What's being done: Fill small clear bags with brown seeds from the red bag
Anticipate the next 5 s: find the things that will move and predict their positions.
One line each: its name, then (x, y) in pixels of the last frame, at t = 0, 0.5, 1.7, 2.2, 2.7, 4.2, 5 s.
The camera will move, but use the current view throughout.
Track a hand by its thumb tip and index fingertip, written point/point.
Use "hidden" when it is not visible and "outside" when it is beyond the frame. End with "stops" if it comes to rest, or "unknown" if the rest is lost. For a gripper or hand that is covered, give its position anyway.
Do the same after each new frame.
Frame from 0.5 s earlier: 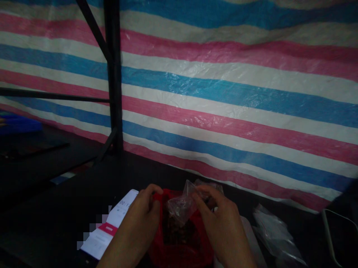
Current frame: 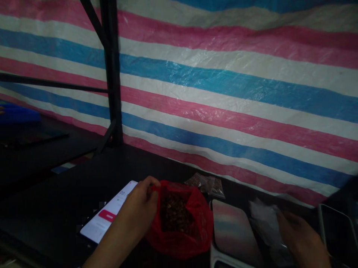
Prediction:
red plastic bag of seeds: (179, 220) (179, 219) (184, 216) (168, 210) (168, 210) (168, 210) (179, 221)
small clear zip bag: (215, 187) (215, 187) (208, 180) (212, 203) (225, 190) (208, 187) (183, 198)
left hand: (158, 190)/(161, 190) (159, 189)/(162, 189) (160, 193)/(170, 189) (202, 213)/(211, 208) (217, 198)/(218, 206) (193, 179)/(190, 187) (166, 189)/(171, 181)

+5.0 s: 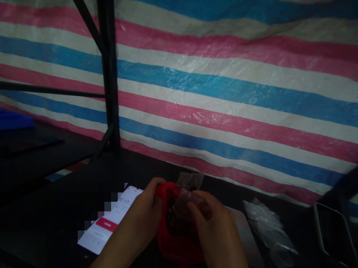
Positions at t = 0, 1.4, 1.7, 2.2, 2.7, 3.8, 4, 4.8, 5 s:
small clear zip bag: (183, 205) (178, 206) (180, 200) (186, 194) (184, 198) (185, 196) (182, 191) (189, 195) (184, 193)
left hand: (165, 195)/(170, 186) (166, 195)/(173, 190) (167, 195)/(173, 190) (160, 185)/(163, 174) (171, 196)/(180, 193) (173, 196)/(178, 196) (170, 200)/(178, 195) (168, 204)/(175, 198) (168, 204)/(174, 199)
right hand: (191, 201)/(187, 194) (189, 200)/(190, 195) (192, 197)/(190, 184) (193, 194)/(189, 191) (192, 199)/(187, 193) (191, 208)/(185, 203) (190, 207)/(184, 202) (193, 204)/(188, 198) (192, 203)/(187, 197)

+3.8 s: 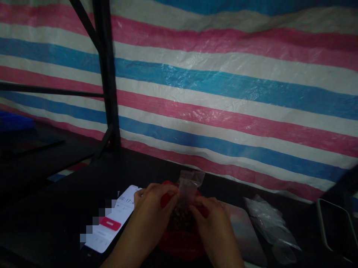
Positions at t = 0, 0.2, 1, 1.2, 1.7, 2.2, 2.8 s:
small clear zip bag: (186, 193) (183, 189) (190, 192) (186, 190) (186, 195) (209, 184) (181, 193)
left hand: (175, 193)/(180, 193) (172, 197)/(179, 192) (169, 201)/(176, 195) (170, 201)/(175, 196) (170, 201)/(176, 200) (168, 192)/(167, 191) (169, 197)/(174, 199)
right hand: (192, 205)/(187, 200) (192, 204)/(185, 199) (194, 201)/(189, 195) (194, 200)/(189, 194) (191, 205)/(186, 196) (213, 193)/(213, 185) (186, 201)/(189, 190)

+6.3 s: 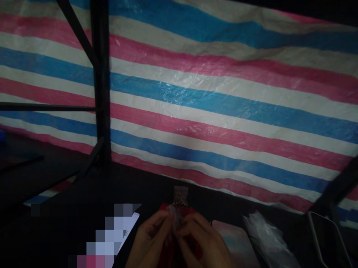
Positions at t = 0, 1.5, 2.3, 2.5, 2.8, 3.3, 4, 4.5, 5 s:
red plastic bag of seeds: (176, 247) (176, 247) (166, 241) (167, 242) (168, 241) (193, 245) stops
small clear zip bag: (176, 218) (183, 226) (183, 221) (183, 221) (190, 220) (227, 222) (260, 224) hidden hidden
small clear zip bag: (180, 196) (180, 196) (180, 196) (180, 196) (180, 196) (180, 196) (180, 196) (181, 193) (194, 193)
right hand: (185, 239)/(175, 239) (193, 213)/(188, 207) (184, 222)/(189, 201) (187, 221)/(190, 201) (191, 219)/(193, 203) unknown

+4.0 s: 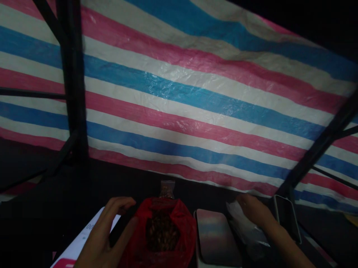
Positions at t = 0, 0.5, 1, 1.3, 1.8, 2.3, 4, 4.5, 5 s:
small clear zip bag: (167, 189) (166, 187) (178, 186) (171, 202) (190, 213) (172, 209) (163, 211) (159, 210) (167, 203)
right hand: (233, 201)/(233, 200) (163, 182)/(165, 175) (178, 185)/(176, 180) (169, 210)/(168, 200) (191, 204)/(193, 205) (179, 199)/(181, 192) (165, 221)/(164, 195) (168, 214)/(163, 199) (169, 209)/(166, 194)

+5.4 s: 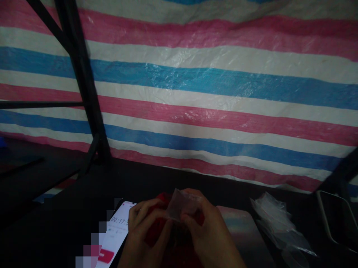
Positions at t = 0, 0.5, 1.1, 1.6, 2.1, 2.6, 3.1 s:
red plastic bag of seeds: (177, 240) (177, 240) (177, 240) (185, 229) (187, 220) (183, 230) (184, 228)
small clear zip bag: (182, 205) (184, 202) (274, 210) hidden hidden hidden hidden
left hand: (169, 220)/(170, 217) (172, 218)/(171, 218) (157, 215)/(153, 201) (163, 205)/(156, 196) (152, 204)/(162, 195) (155, 216)/(167, 204) (150, 222)/(166, 197)
right hand: (184, 218)/(177, 194) (185, 208)/(183, 194) (285, 203)/(291, 201) (214, 214)/(204, 212) (224, 207)/(208, 197) (207, 218)/(190, 210) (222, 226)/(200, 199)

